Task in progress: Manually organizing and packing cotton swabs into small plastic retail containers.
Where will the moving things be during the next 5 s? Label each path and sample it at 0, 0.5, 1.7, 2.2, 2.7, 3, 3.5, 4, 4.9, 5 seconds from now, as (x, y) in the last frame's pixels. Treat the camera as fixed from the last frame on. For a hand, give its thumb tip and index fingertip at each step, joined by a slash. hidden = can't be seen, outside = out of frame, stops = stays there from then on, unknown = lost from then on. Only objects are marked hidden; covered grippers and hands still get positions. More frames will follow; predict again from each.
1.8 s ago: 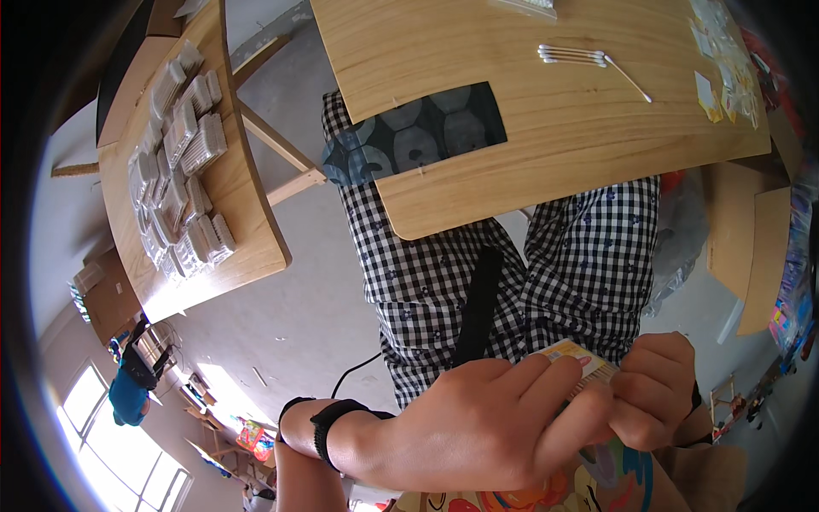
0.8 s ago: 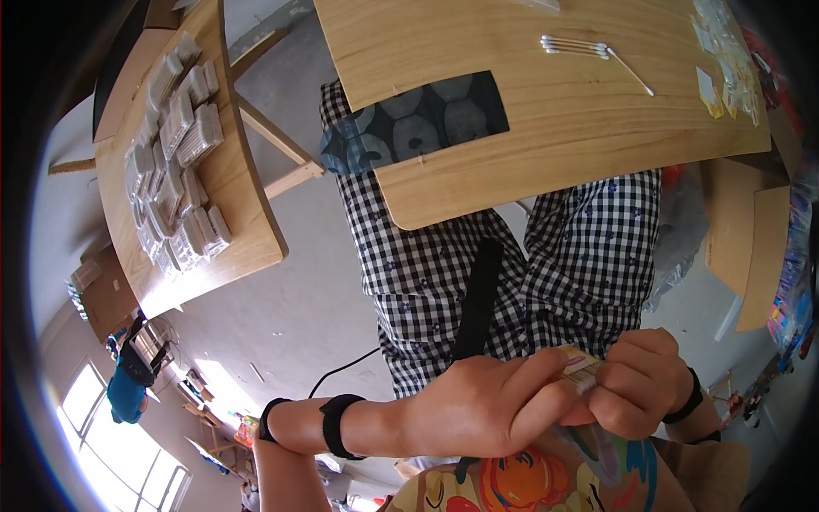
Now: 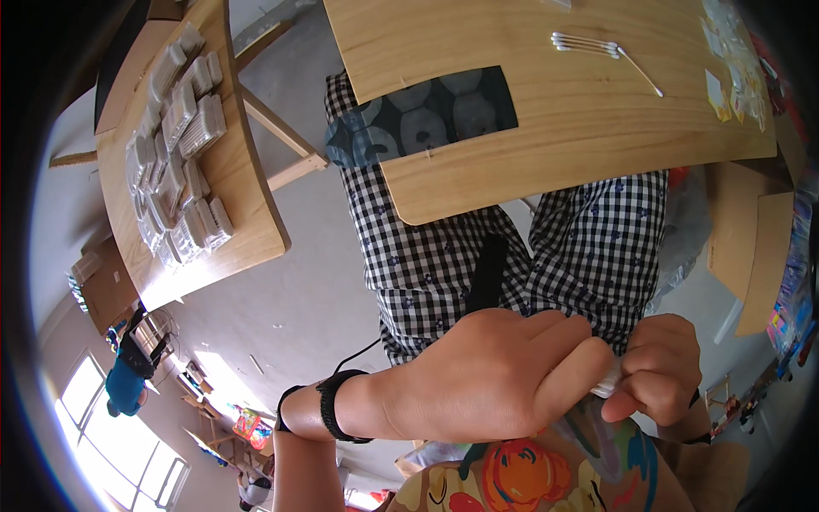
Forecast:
clear packet of cotton swabs with yellow label: (607, 378) (641, 349) (615, 329) (610, 334) (623, 338) (617, 344) (605, 347) (601, 363) (604, 397) (605, 397)
left hand: (549, 379)/(576, 357) (548, 374)/(572, 308) (557, 336)/(590, 297) (548, 339)/(584, 303) (543, 340)/(571, 316) (541, 338)/(559, 317) (531, 340)/(550, 324) (522, 351)/(539, 345) (532, 389)/(574, 364) (535, 389)/(572, 367)
right hand: (577, 419)/(632, 383) (711, 381)/(700, 339) (647, 323)/(659, 315) (659, 314)/(662, 314) (688, 288)/(676, 302) (677, 324)/(673, 324) (655, 338)/(660, 330) (657, 348)/(659, 342) (618, 485)/(657, 423) (617, 487)/(656, 424)

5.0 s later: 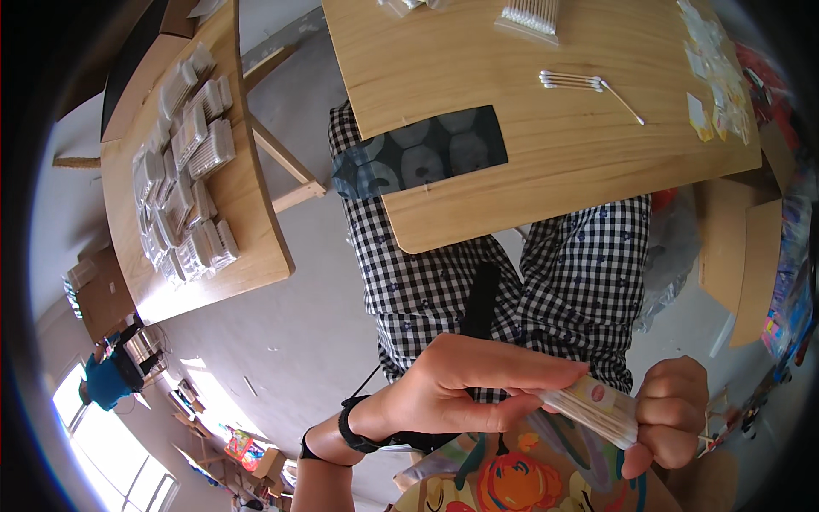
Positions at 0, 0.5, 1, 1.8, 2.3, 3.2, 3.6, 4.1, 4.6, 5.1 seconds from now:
clear packet of cotton swabs with yellow label: (592, 407) (595, 381) (604, 356) (600, 350) (587, 334) (523, 162) (535, 183) (550, 201) (551, 205) (551, 183)
left hand: (526, 402)/(560, 380) (540, 384)/(564, 360) (561, 387)/(578, 335) (559, 374)/(572, 349) (567, 352)/(587, 318) (491, 176)/(492, 151) (512, 197)/(522, 160) (525, 216)/(552, 159) (526, 216)/(544, 171) (518, 201)/(515, 180)
right hand: (609, 489)/(644, 430) (629, 417)/(650, 377) (669, 320)/(657, 321) (657, 360)/(658, 334) (605, 385)/(632, 326) (548, 164)/(550, 157) (567, 166)/(564, 165) (579, 181)/(576, 181) stops

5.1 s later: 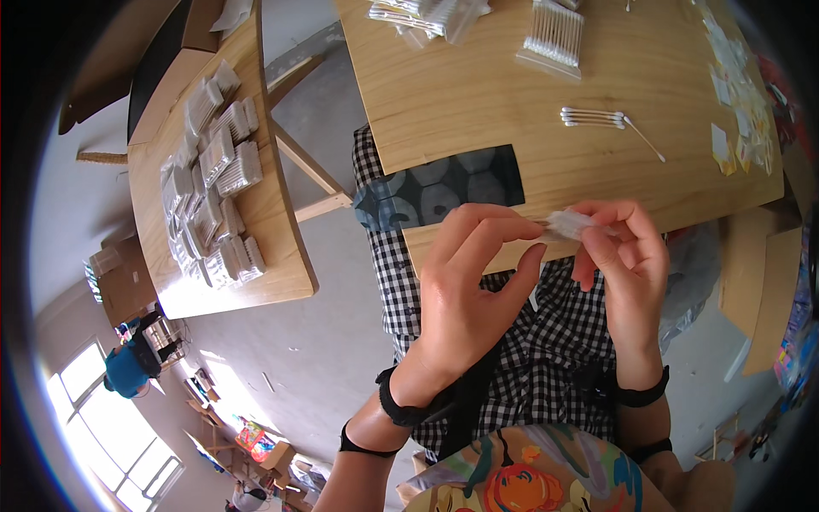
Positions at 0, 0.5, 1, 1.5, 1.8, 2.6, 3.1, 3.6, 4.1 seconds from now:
clear packet of cotton swabs with yellow label: (561, 229) (566, 266) (573, 283) (571, 255) (561, 245) (566, 247) (559, 244) (568, 228) (561, 228)
left hand: (527, 245)/(525, 227) (521, 284)/(538, 247) (519, 294)/(535, 247) (536, 292)/(548, 257) (541, 283)/(543, 243) (549, 266)/(556, 231) (544, 263)/(550, 231) (550, 248)/(560, 230) (552, 238)/(545, 225)
right hand: (592, 227)/(593, 226) (628, 273)/(627, 258) (617, 305)/(635, 302) (603, 279)/(612, 277) (591, 254)/(591, 245) (582, 247)/(578, 231) (579, 246)/(574, 233) (591, 239)/(588, 232) (568, 229)/(581, 208)

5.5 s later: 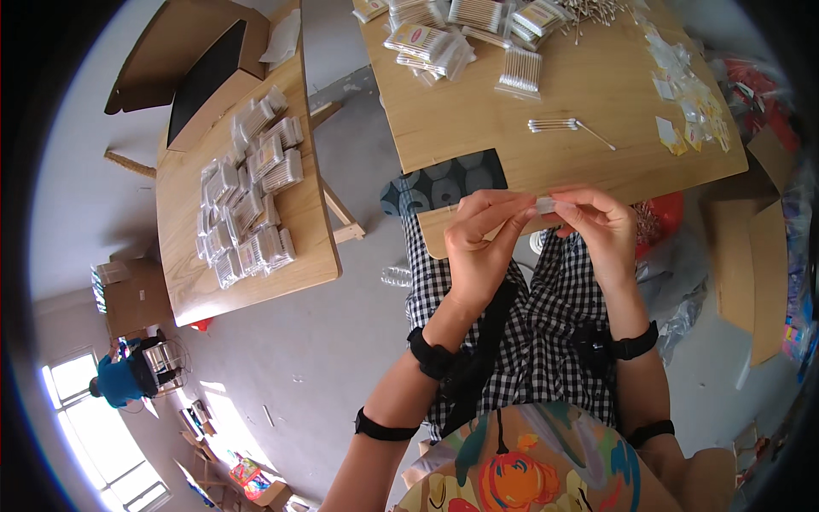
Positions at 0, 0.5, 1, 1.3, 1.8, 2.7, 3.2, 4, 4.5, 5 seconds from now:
clear packet of cotton swabs with yellow label: (543, 207) (531, 219) (562, 322) (573, 332) (582, 341) (517, 298) (548, 336) (538, 322) (555, 318) (538, 336)
left hand: (528, 208)/(528, 196) (531, 227)/(519, 197) (547, 351)/(545, 310) (559, 369)/(562, 309) (537, 366)/(535, 339) (529, 318)/(512, 274) (502, 314)/(497, 269) (487, 312)/(483, 299) (502, 329)/(498, 313) (506, 318)/(508, 308)
right hand: (562, 197)/(555, 193) (563, 216)/(555, 210) (603, 275)/(602, 279) (615, 275)/(614, 282) (630, 317)/(640, 307) (554, 326)/(579, 241) (552, 380)/(513, 298) (553, 349)/(546, 310) (570, 330)/(578, 281) (540, 399)/(554, 295)

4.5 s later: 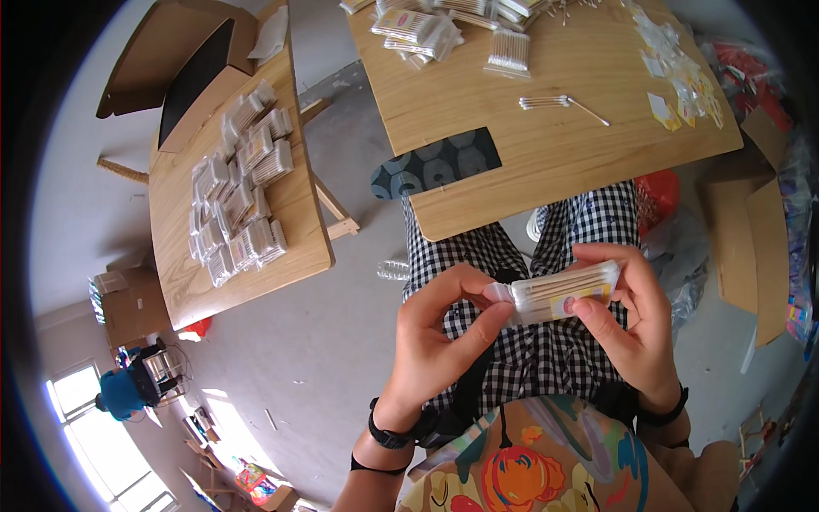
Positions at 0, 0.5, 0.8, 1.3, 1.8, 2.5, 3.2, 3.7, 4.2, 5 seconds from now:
clear packet of cotton swabs with yellow label: (558, 294) (540, 315) (541, 325) (541, 356) (553, 338) (554, 340) (559, 343) (554, 340) (547, 312) (515, 185)
left hand: (502, 310)/(497, 293) (506, 299)/(506, 289) (519, 304)/(523, 295) (524, 318)/(534, 307) (548, 378)/(542, 327) (548, 368)/(539, 326) (548, 368)/(541, 337) (544, 361)/(534, 329) (531, 343)/(535, 300) (516, 192)/(513, 180)
right hand: (574, 307)/(579, 254) (547, 383)/(555, 267) (530, 381)/(536, 277) (537, 387)/(532, 324) (558, 353)/(562, 322) (557, 359)/(563, 321) (560, 358)/(566, 324) (559, 353)/(563, 323) (563, 337)/(567, 310) (530, 182)/(522, 177)

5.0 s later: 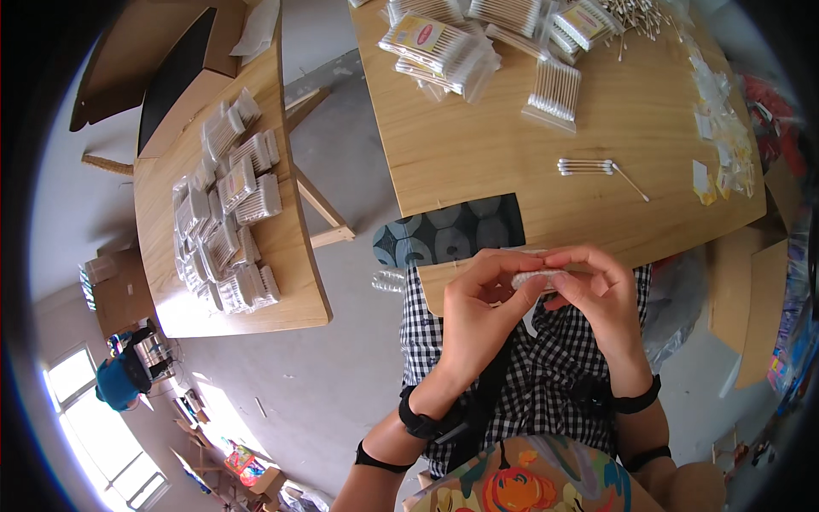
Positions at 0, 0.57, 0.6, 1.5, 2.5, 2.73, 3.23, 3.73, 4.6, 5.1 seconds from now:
clear packet of cotton swabs with yellow label: (539, 271) (536, 268) (535, 268) (558, 246) (559, 269) (565, 271) (570, 280) (564, 282) (563, 257) (563, 259)
left hand: (538, 280)/(537, 262) (525, 281)/(529, 261) (525, 280)/(529, 260) (544, 283)/(518, 217) (538, 283)/(552, 251) (544, 284)/(558, 254) (551, 300)/(561, 271) (548, 298)/(559, 269) (548, 282)/(558, 264) (538, 279)/(544, 263)
right hand: (557, 274)/(549, 261) (557, 267)/(547, 257) (557, 268)/(547, 257) (582, 267)/(603, 220) (569, 276)/(568, 248) (569, 275)/(572, 252) (570, 285)/(569, 260) (575, 292)/(569, 260) (581, 267)/(579, 265) (572, 271)/(569, 255)

